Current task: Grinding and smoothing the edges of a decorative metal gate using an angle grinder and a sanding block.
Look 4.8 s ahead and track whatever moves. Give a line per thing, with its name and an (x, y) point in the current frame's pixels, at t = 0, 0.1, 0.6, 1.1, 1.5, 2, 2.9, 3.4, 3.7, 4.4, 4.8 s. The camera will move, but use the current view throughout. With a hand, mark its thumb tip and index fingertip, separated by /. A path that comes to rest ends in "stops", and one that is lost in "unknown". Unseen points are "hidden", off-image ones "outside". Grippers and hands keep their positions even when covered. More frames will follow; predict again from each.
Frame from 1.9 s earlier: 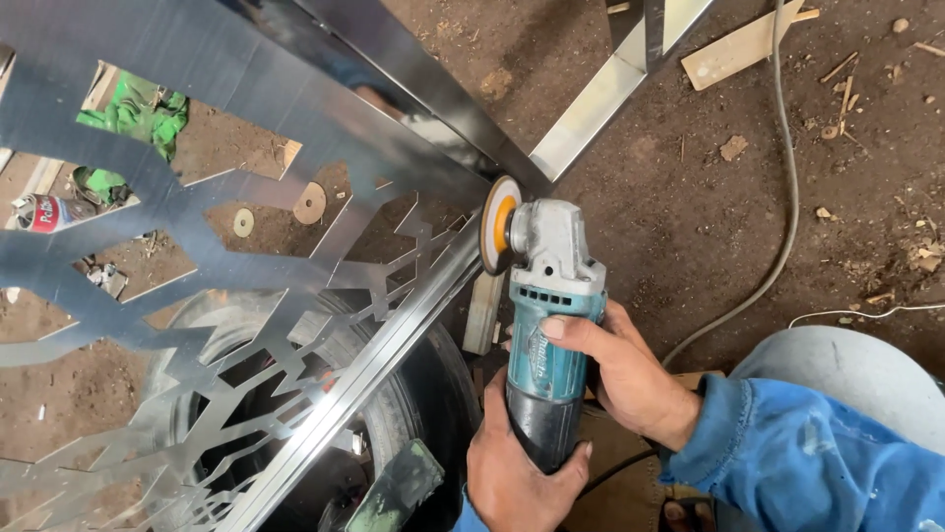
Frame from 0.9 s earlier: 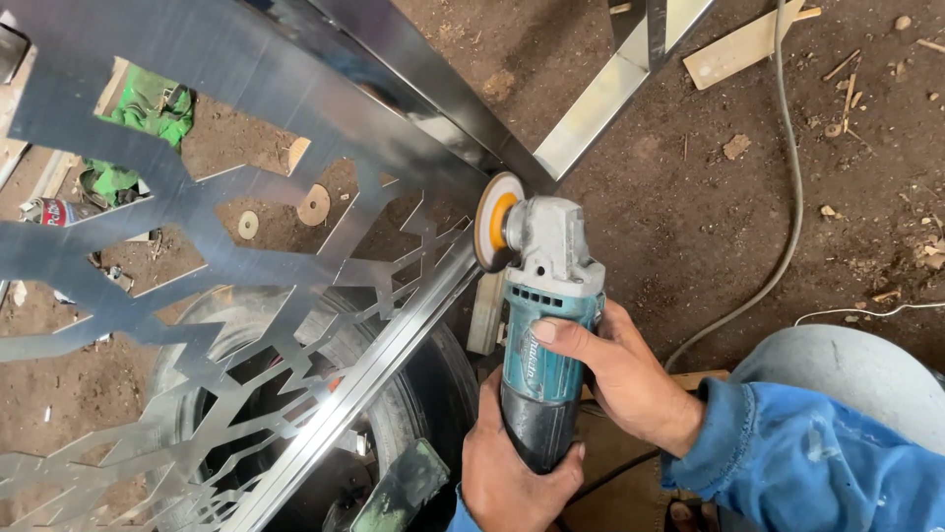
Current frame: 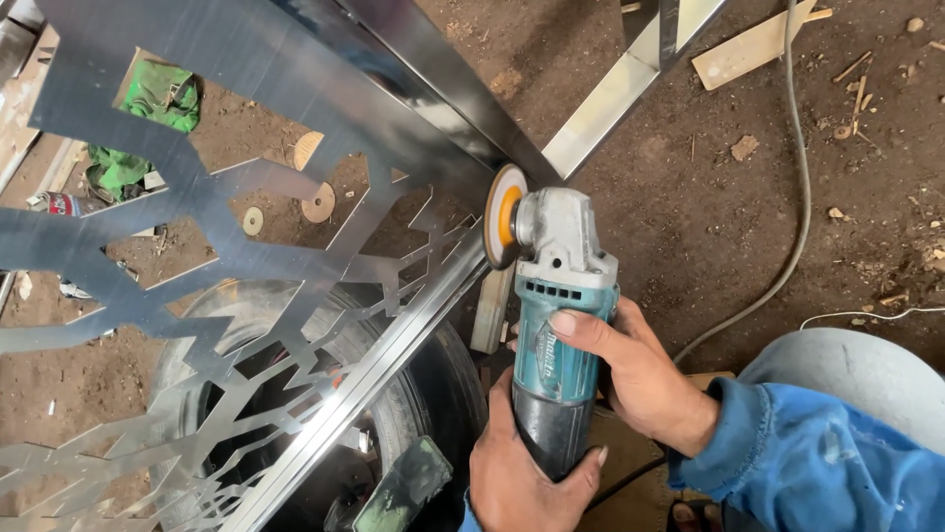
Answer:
teal angle grinder: (563, 315) (564, 314) (571, 330) (560, 318) (540, 313) (546, 316) (582, 338) (544, 316) (531, 317) (555, 321) (548, 312)
left hand: (598, 445)/(509, 363) (598, 443)/(513, 362) (618, 456)/(532, 382) (600, 441)/(520, 366) (573, 435)/(504, 365) (577, 434)/(506, 360) (617, 463)/(534, 388) (574, 430)/(510, 365) (561, 431)/(489, 364) (584, 447)/(515, 364) (570, 432)/(508, 352)
right hand: (556, 320)/(532, 314) (556, 319)/(539, 311) (568, 331)/(549, 316) (558, 328)/(542, 300) (531, 338)/(529, 303) (539, 332)/(527, 298) (576, 342)/(564, 321) (536, 335)/(525, 298) (524, 344)/(517, 301) (544, 334)/(534, 309) (534, 334)/(529, 296)

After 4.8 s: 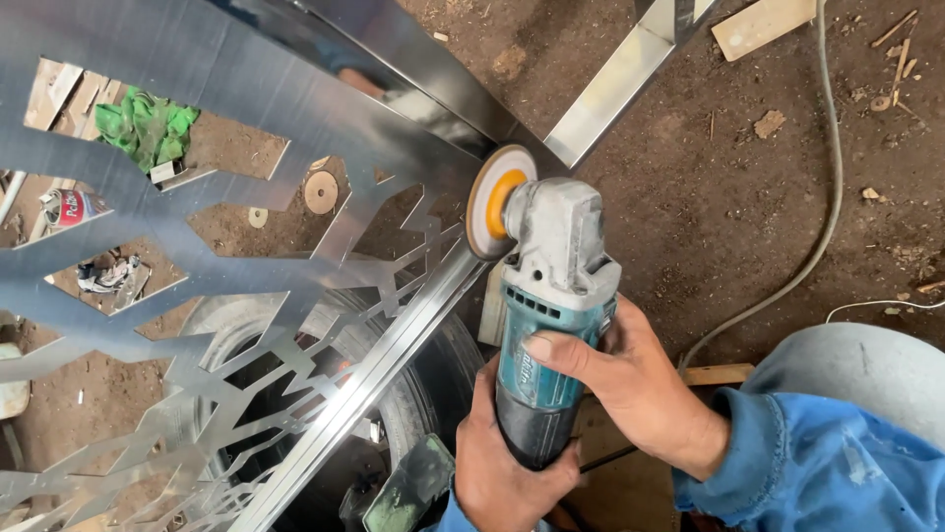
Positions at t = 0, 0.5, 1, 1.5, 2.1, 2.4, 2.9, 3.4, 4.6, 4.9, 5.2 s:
left hand: (577, 438)/(512, 353) (583, 441)/(515, 351) (587, 447)/(515, 356) (589, 448)/(517, 358) (591, 454)/(507, 363) (592, 451)/(515, 361) (589, 452)/(510, 361) (587, 448)/(511, 358) (591, 461)/(518, 368) (596, 463)/(522, 370) (598, 458)/(524, 366)
right hand: (536, 339)/(532, 297) (549, 335)/(536, 297) (550, 334)/(540, 305) (553, 331)/(542, 301) (552, 333)/(535, 304) (559, 330)/(542, 305) (553, 334)/(539, 305) (553, 334)/(535, 301) (546, 342)/(537, 310) (548, 340)/(539, 313) (551, 336)/(541, 310)

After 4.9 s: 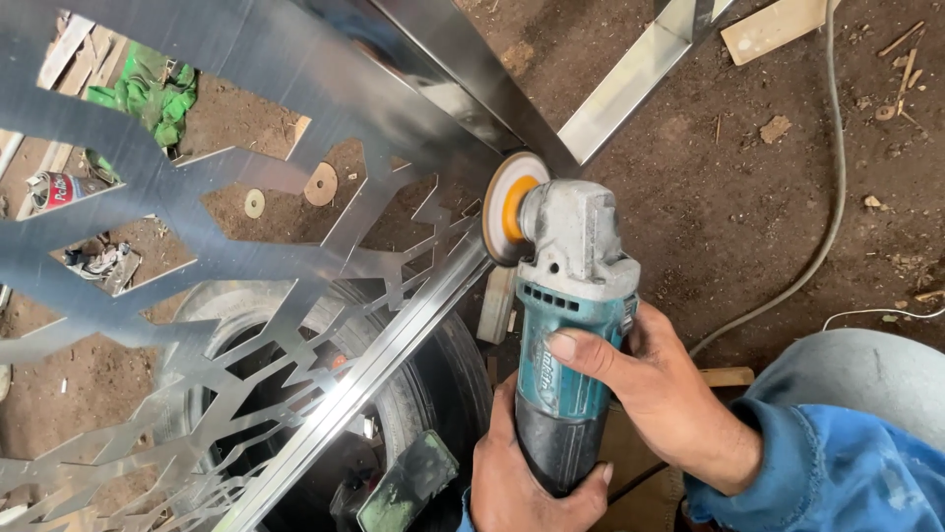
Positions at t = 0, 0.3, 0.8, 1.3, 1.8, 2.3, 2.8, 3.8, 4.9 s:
teal angle grinder: (570, 319) (572, 317) (587, 333) (567, 316) (561, 316) (559, 314) (559, 315) (591, 325) (566, 314)
left hand: (602, 463)/(526, 369) (604, 458)/(528, 364) (619, 474)/(541, 386) (593, 460)/(516, 366) (583, 462)/(511, 362) (579, 462)/(506, 358) (577, 463)/(500, 362) (601, 463)/(544, 369) (581, 456)/(510, 358)
right hand: (559, 338)/(548, 311) (562, 335)/(551, 308) (575, 337)/(558, 314) (563, 333)/(547, 302) (555, 334)/(541, 304) (558, 327)/(538, 298) (561, 331)/(536, 301) (576, 361)/(559, 327) (546, 348)/(526, 308)

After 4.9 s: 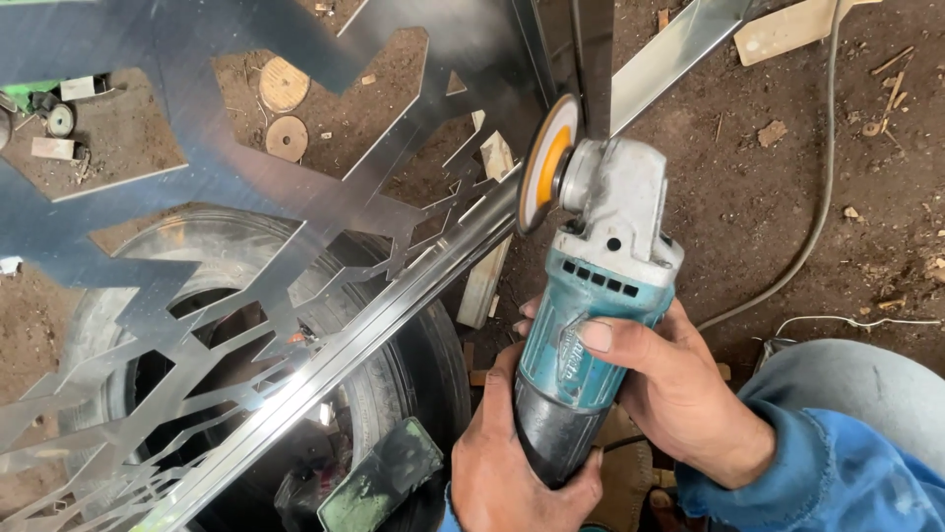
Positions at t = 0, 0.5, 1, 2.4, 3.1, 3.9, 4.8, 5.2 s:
teal angle grinder: (594, 299) (589, 321) (583, 306) (594, 310) (593, 308) (604, 304) (587, 327) (586, 314)
left hand: (595, 452)/(518, 343) (595, 462)/(511, 349) (583, 454)/(506, 348) (600, 462)/(517, 346) (599, 463)/(518, 350) (620, 456)/(527, 340) (615, 470)/(516, 361) (610, 461)/(510, 351)
right hand: (586, 333)/(551, 289) (585, 329)/(556, 309) (583, 328)/(543, 295) (587, 331)/(547, 304) (584, 332)/(546, 303) (606, 317)/(563, 286) (585, 325)/(559, 310) (588, 324)/(560, 299)

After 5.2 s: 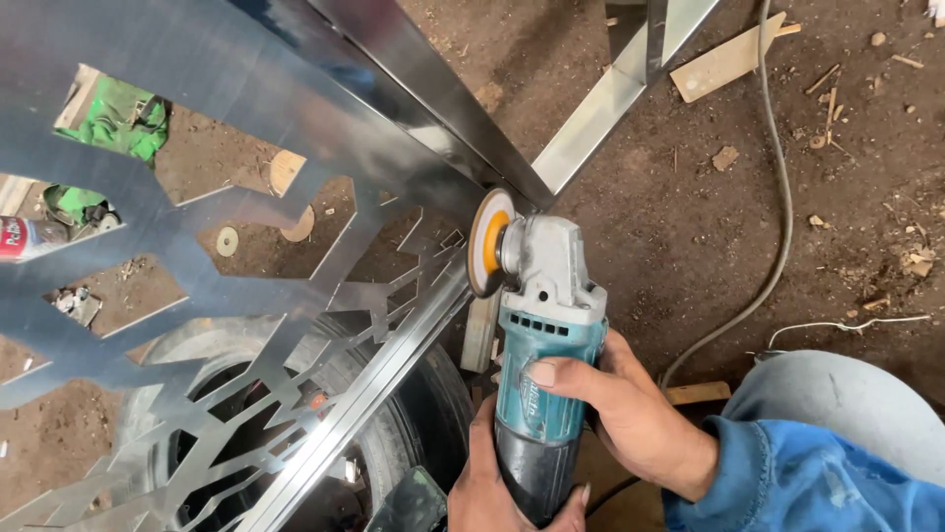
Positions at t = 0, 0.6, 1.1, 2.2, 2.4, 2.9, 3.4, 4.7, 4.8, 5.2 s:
teal angle grinder: (546, 355) (562, 388) (562, 439) (574, 452) (588, 451) (603, 465) (567, 522) outside (601, 514) (639, 452)
green and black sanding block: (412, 504) (412, 504) (412, 504) (427, 488) (422, 486) (328, 440) outside (241, 501) (327, 460) (424, 450)
left hand: (586, 491)/(492, 395) (528, 455)/(532, 464) outside/(515, 461) outside/(383, 464) outside/(378, 488) (354, 506)/(246, 484) outside outside/(149, 513) (340, 522)/(252, 457) (432, 504)/(388, 442)
right hand: (537, 366)/(518, 345) (534, 458)/(530, 356) (505, 503)/(496, 395) (536, 472)/(524, 404) (553, 476)/(540, 416) (566, 512)/(558, 445) outside/(535, 495) outside/(536, 522) outside/(545, 492) (598, 484)/(583, 417)

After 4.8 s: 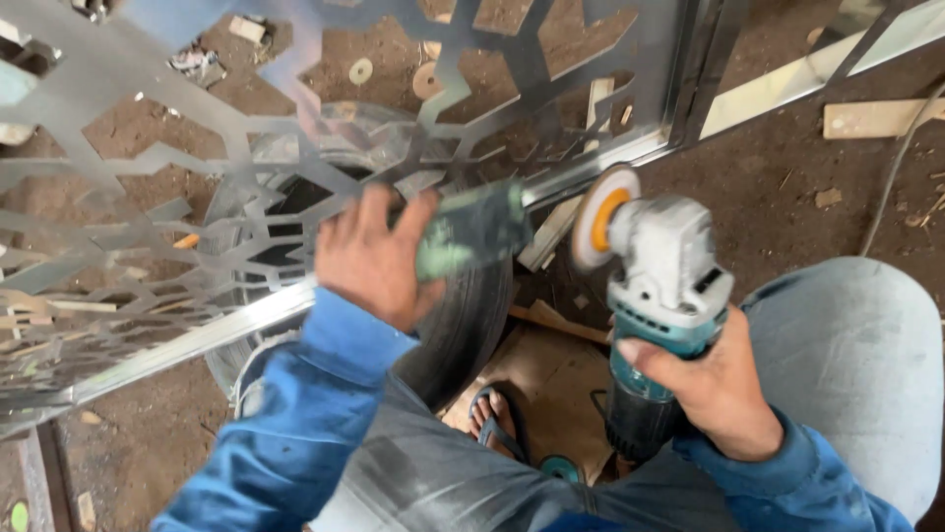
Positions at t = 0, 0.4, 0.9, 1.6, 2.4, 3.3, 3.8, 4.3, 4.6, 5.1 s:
teal angle grinder: (660, 319) (712, 286) (861, 242) (801, 258) (672, 257) (791, 241) (741, 219) (673, 214) (700, 218) (662, 219)
green and black sanding block: (458, 233) (476, 296) (464, 294) (469, 305) (469, 288) stops
left hand: (443, 281)/(429, 195) (466, 333)/(455, 275) (455, 329)/(443, 279) (459, 335)/(446, 282) (654, 342)/(612, 251) (815, 250)/(742, 187) (792, 221)/(748, 223) (617, 212)/(598, 212) (677, 221)/(641, 228) (626, 256)/(581, 240)
right hand: (616, 347)/(621, 300) (679, 289)/(677, 261) (853, 230)/(844, 206) (784, 247)/(782, 212) (642, 249)/(642, 203) (724, 261)/(717, 222) (719, 188)/(734, 159) (639, 254)/(656, 199) (645, 264)/(667, 202) (636, 219)/(648, 172)

